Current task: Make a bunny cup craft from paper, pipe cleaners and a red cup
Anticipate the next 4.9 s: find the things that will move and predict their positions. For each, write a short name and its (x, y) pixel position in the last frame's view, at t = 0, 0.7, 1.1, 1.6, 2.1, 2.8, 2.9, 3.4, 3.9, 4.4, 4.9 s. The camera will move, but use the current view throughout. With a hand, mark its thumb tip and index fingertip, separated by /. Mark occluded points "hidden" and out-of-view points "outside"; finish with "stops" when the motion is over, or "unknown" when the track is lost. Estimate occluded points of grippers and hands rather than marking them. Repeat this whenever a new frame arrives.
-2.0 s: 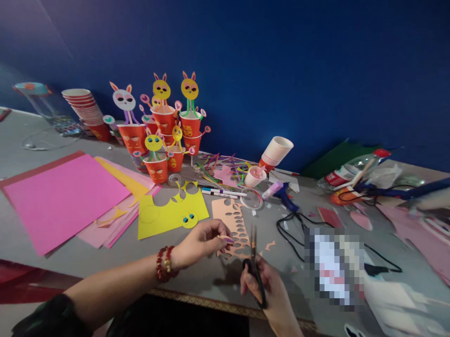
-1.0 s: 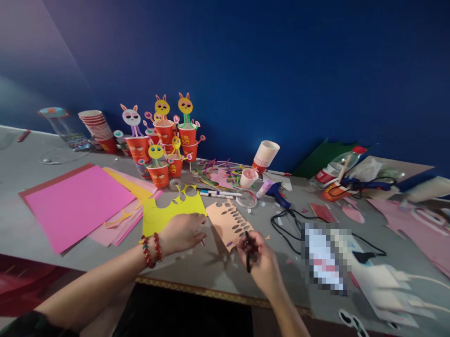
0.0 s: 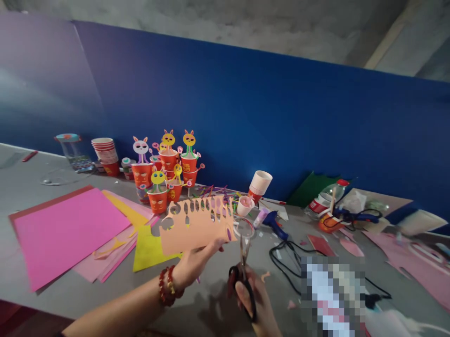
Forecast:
black-handled scissors: (243, 271) (231, 270) (228, 268) (227, 268) (227, 268) (229, 271) (229, 271) (233, 274) (236, 276) stops
peach paper sheet with cut-out holes: (198, 226) (197, 236) (196, 239) (196, 242) (195, 241) (196, 240) (197, 240) (199, 239) (201, 237) stops
left hand: (219, 238)/(222, 254) (219, 245)/(226, 259) (218, 245)/(226, 253) (216, 245)/(224, 258) (218, 245)/(224, 259) (217, 246)/(225, 261) (217, 246)/(224, 263) (219, 248)/(223, 266) (222, 249)/(228, 265) stops
right hand: (235, 278)/(232, 283) (224, 271)/(220, 275) (221, 266)/(219, 279) (221, 268)/(216, 278) (220, 267)/(216, 278) (222, 270)/(220, 284) (222, 272)/(220, 285) (225, 277)/(226, 289) (228, 279)/(229, 289) (228, 282)/(231, 297) (229, 283)/(232, 297)

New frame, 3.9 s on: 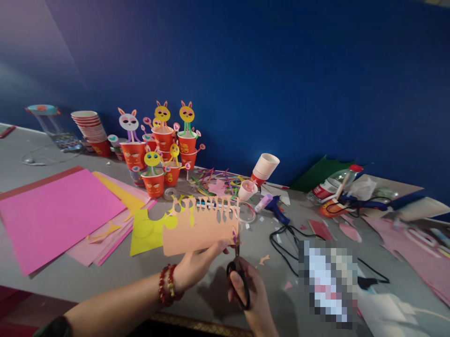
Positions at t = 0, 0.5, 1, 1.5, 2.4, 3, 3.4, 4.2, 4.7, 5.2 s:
black-handled scissors: (238, 265) (238, 266) (239, 267) (241, 269) (241, 269) (244, 270) (246, 272) (249, 273) (249, 277) (245, 284)
peach paper sheet with cut-out holes: (201, 227) (202, 226) (203, 224) (206, 227) (209, 226) (210, 225) (213, 224) (216, 223) (236, 216) (245, 223)
left hand: (223, 238)/(230, 254) (224, 240)/(227, 256) (225, 241)/(229, 255) (227, 247)/(231, 253) (228, 248)/(230, 255) (229, 248)/(229, 255) (228, 250)/(232, 256) (231, 250)/(232, 254) (231, 235)/(227, 243) (226, 233)/(220, 243)
right hand: (230, 270)/(230, 276) (229, 272)/(231, 282) (231, 272)/(232, 283) (233, 277)/(233, 283) (234, 272)/(235, 285) (236, 274)/(238, 287) (239, 277)/(244, 291) (240, 276)/(251, 292) (239, 280)/(255, 299) (239, 292)/(246, 306)

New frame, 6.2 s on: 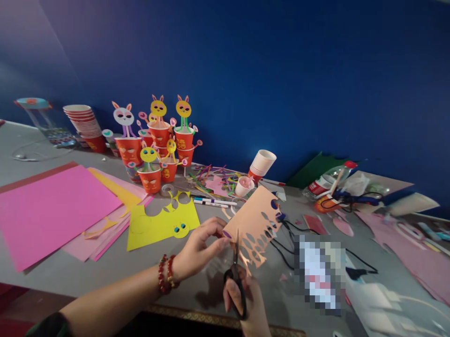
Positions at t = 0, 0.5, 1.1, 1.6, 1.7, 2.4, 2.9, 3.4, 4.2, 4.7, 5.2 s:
peach paper sheet with cut-out holes: (253, 226) (256, 226) (252, 223) (251, 223) (251, 223) (250, 220) (253, 222) (257, 231) (261, 237) stops
right hand: (226, 276)/(229, 298) (225, 273)/(221, 264) (223, 273)/(220, 274) (223, 272)/(219, 263) (223, 272)/(218, 262) (223, 271)/(222, 275) (225, 272)/(223, 276) (228, 277)/(224, 251) (232, 280)/(224, 258) (229, 280)/(224, 258) unknown

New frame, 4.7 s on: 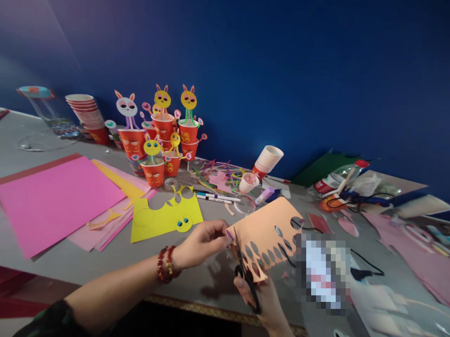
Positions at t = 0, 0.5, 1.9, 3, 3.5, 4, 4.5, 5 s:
black-handled scissors: (242, 268) hidden (242, 265) (241, 263) (239, 264) (254, 275) (247, 266) (246, 264)

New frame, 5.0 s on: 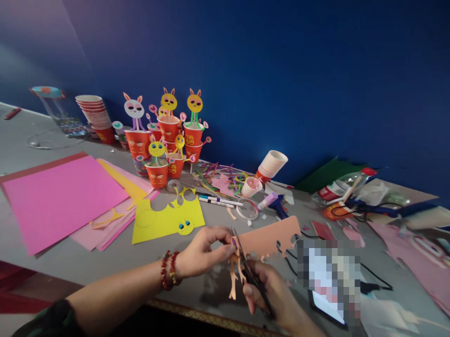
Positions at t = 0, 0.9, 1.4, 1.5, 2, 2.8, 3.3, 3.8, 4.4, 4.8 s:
peach paper sheet with cut-out holes: (267, 242) (268, 241) (270, 245) (271, 245) (271, 245) (272, 249) (268, 247) (270, 250) (261, 247) (260, 246)

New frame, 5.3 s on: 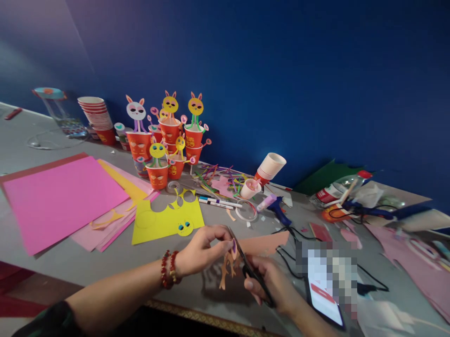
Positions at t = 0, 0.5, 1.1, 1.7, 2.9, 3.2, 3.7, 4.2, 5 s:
black-handled scissors: (249, 267) (250, 267) (251, 266) (257, 272) (260, 276) (260, 276) (261, 274) (259, 266) (252, 238)
peach paper sheet with cut-out holes: (259, 247) (243, 245) (242, 247) (243, 253) (241, 264) (241, 264) (238, 268) (243, 242) (242, 238)
small peach and purple paper ear: hidden hidden hidden hidden (232, 255) (232, 255) (232, 254) (228, 240) (224, 238)
left hand: (236, 240)/(231, 255) (235, 241)/(230, 255) (234, 240)/(229, 254) (233, 246)/(227, 255) (237, 252)/(229, 259) (238, 252)/(228, 259) (237, 250)/(226, 257) (227, 237)/(225, 245) (221, 241)/(219, 247)
right hand: (245, 282)/(242, 277) (241, 282)/(253, 279) (246, 280)/(254, 281) (254, 289)/(257, 287) (255, 296)/(271, 284) (253, 297)/(270, 284) (249, 294)/(271, 282) (247, 265)/(251, 252) (247, 239)/(256, 239)

